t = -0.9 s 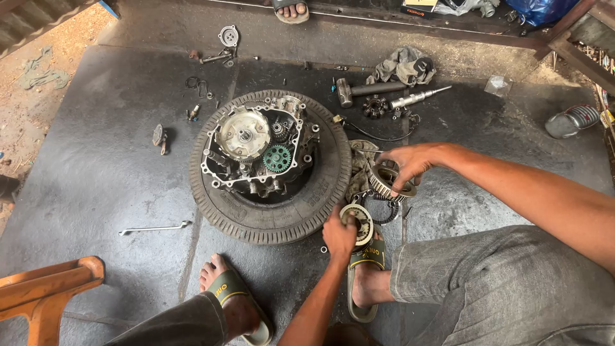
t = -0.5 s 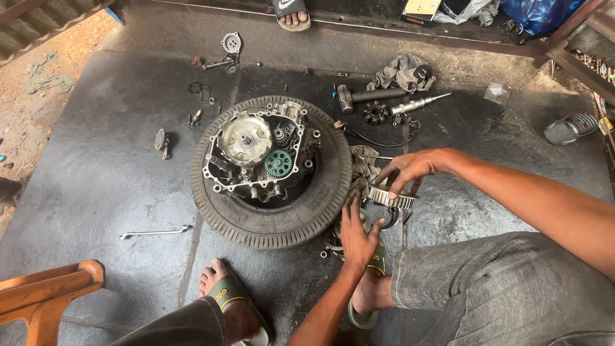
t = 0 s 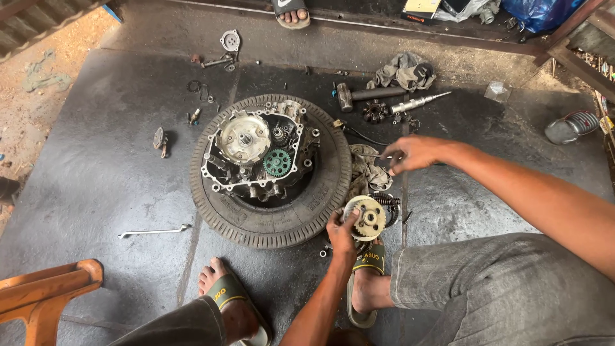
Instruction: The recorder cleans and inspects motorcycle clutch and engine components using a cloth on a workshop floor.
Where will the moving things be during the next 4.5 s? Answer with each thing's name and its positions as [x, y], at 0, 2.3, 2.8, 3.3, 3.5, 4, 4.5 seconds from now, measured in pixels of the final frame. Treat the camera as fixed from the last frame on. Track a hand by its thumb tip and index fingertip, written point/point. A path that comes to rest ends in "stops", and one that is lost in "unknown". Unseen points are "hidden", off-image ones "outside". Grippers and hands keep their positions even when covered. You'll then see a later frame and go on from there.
splined metal clutch hub: [364, 217] hidden hidden hidden [392, 49] [298, 103] [301, 101]
beige wiping cloth: [366, 169] hidden hidden hidden outside [292, 39] [296, 45]
green-handled screwdriver: [389, 160] hidden hidden hidden hidden [466, 200] [466, 200]
left hand: [356, 210]/[350, 206] [544, 76]/[548, 35] unknown

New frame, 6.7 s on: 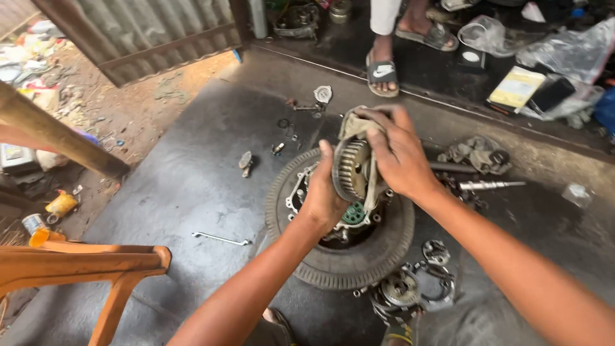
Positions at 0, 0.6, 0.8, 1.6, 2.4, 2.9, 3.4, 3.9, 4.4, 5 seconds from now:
splined metal clutch hub: [353, 170] [343, 175] [357, 168] [359, 176] [363, 163] [362, 167] [362, 169] [357, 175] [371, 154] [355, 165]
beige wiping cloth: [361, 125] [334, 157] [365, 134] [366, 152] [370, 128] [374, 134] [375, 139] [363, 147] [382, 115] [367, 138]
left hand: [319, 144]/[363, 146] [313, 137]/[349, 139] [321, 132]/[350, 134] [331, 130]/[360, 138] [338, 131]/[364, 133] [340, 127]/[362, 139] [343, 127]/[367, 138] [332, 125]/[362, 136] [356, 131]/[363, 119] [338, 128]/[361, 133]
right hand: [369, 133]/[362, 118] [339, 172]/[332, 164] [356, 143]/[355, 123] [360, 159]/[362, 148] [380, 135]/[373, 125] [371, 139]/[363, 130] [372, 143]/[367, 135] [355, 163]/[356, 148] [368, 137]/[378, 115] [364, 147]/[362, 132]

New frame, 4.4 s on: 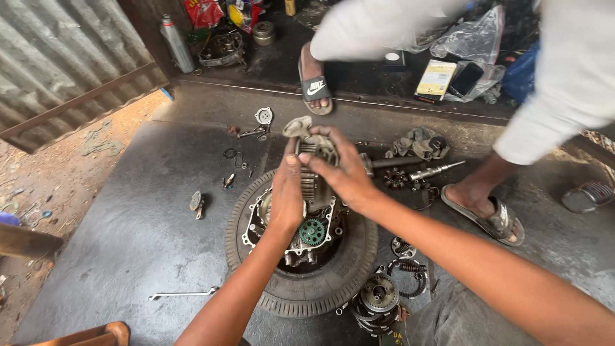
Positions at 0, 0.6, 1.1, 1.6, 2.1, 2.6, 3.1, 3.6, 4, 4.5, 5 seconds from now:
splined metal clutch hub: [311, 174] [302, 185] [307, 190] [309, 185] [316, 163] [309, 175] [312, 171] [325, 169] [317, 173] stops
beige wiping cloth: [310, 136] [301, 160] [293, 167] [303, 157] [328, 130] [311, 145] [316, 140] [326, 131] [317, 138] [315, 151] [326, 147]
left hand: [291, 156]/[299, 142] [278, 154]/[303, 154] [279, 148]/[307, 149] [281, 146]/[312, 149] [283, 145]/[312, 139] [279, 146]/[306, 135] [282, 144]/[306, 140] [296, 145]/[331, 153] [283, 148]/[313, 137] [287, 141]/[319, 140] [280, 138]/[326, 134]
right hand: [302, 160]/[308, 137] [300, 170]/[294, 157] [299, 173]/[291, 173] [305, 170]/[294, 172] [315, 145]/[316, 123] [303, 155]/[298, 147] [316, 144]/[310, 135] [321, 137]/[318, 123] [313, 145]/[311, 135] [313, 155]/[307, 150] [318, 160]/[315, 145]

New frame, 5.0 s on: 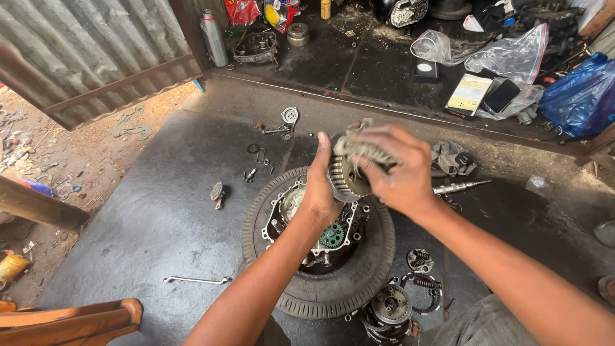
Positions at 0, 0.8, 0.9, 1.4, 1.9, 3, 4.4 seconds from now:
splined metal clutch hub: [350, 174] [343, 152] [344, 148] [340, 156] [334, 151] [335, 162] [345, 189]
beige wiping cloth: [363, 147] [323, 183] [327, 173] [356, 152] [398, 125] [385, 162] [368, 214]
left hand: [315, 134]/[360, 135] [305, 124]/[353, 124] [308, 124]/[358, 126] [317, 136]/[351, 128] [280, 128]/[329, 108] [288, 138]/[335, 116] [347, 170]/[353, 149]
right hand: [353, 159]/[352, 144] [334, 184]/[324, 186] [337, 172]/[332, 168] [345, 150]/[353, 141] [387, 124]/[398, 116] [389, 153]/[389, 140] [358, 172]/[361, 161]

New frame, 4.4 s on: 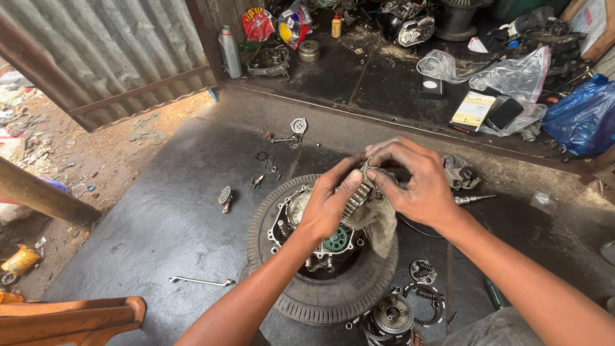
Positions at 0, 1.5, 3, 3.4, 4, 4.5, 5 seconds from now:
splined metal clutch hub: [357, 193] [363, 192] [366, 187] [349, 169] [361, 184] [353, 172] [360, 180]
beige wiping cloth: [379, 217] [378, 223] [379, 217] [392, 213] [375, 215] [388, 211] [377, 204]
left hand: [359, 174]/[364, 157] [367, 172]/[369, 155] [369, 166]/[379, 158] [348, 150]/[364, 139] [366, 168]/[377, 148] [350, 153]/[364, 138] [359, 167]/[374, 145]
right hand: [370, 177]/[373, 166] [381, 177]/[377, 164] [388, 173]/[392, 175] [403, 173]/[392, 170] [386, 170]/[381, 158] [388, 186]/[398, 188] [384, 170]/[389, 169]

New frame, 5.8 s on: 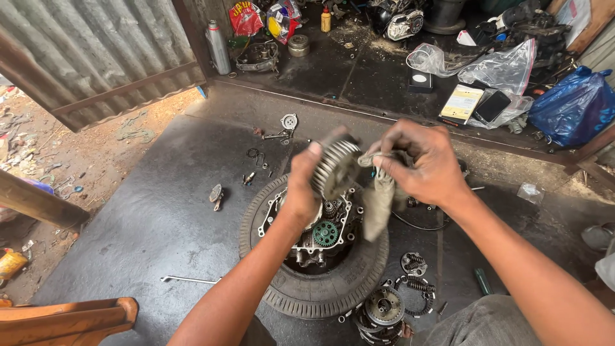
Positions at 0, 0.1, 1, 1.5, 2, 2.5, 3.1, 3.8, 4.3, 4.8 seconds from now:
splined metal clutch hub: [336, 168] [330, 161] [341, 181] [345, 178] [347, 178] [346, 177] [349, 175] [342, 167] [350, 171] [346, 174]
beige wiping cloth: [379, 195] [389, 191] [362, 190] [383, 201] [373, 193] [370, 187] [374, 187] [379, 186] [378, 178] [375, 193]
left hand: [319, 147]/[345, 132] [313, 143]/[340, 126] [329, 161]/[348, 151] [340, 183]/[357, 141] [339, 175]/[358, 140] [338, 172]/[357, 138] [343, 166]/[363, 135] [337, 159]/[356, 130] [347, 164]/[358, 139] [346, 166]/[361, 137]
right hand: [379, 151]/[386, 153] [378, 146]/[384, 145] [363, 171]/[354, 147] [375, 170]/[369, 150] [374, 161]/[369, 155] [370, 158]/[366, 147] [374, 157]/[368, 147] [377, 156]/[369, 147] [370, 146]/[367, 137] [370, 164]/[361, 152]

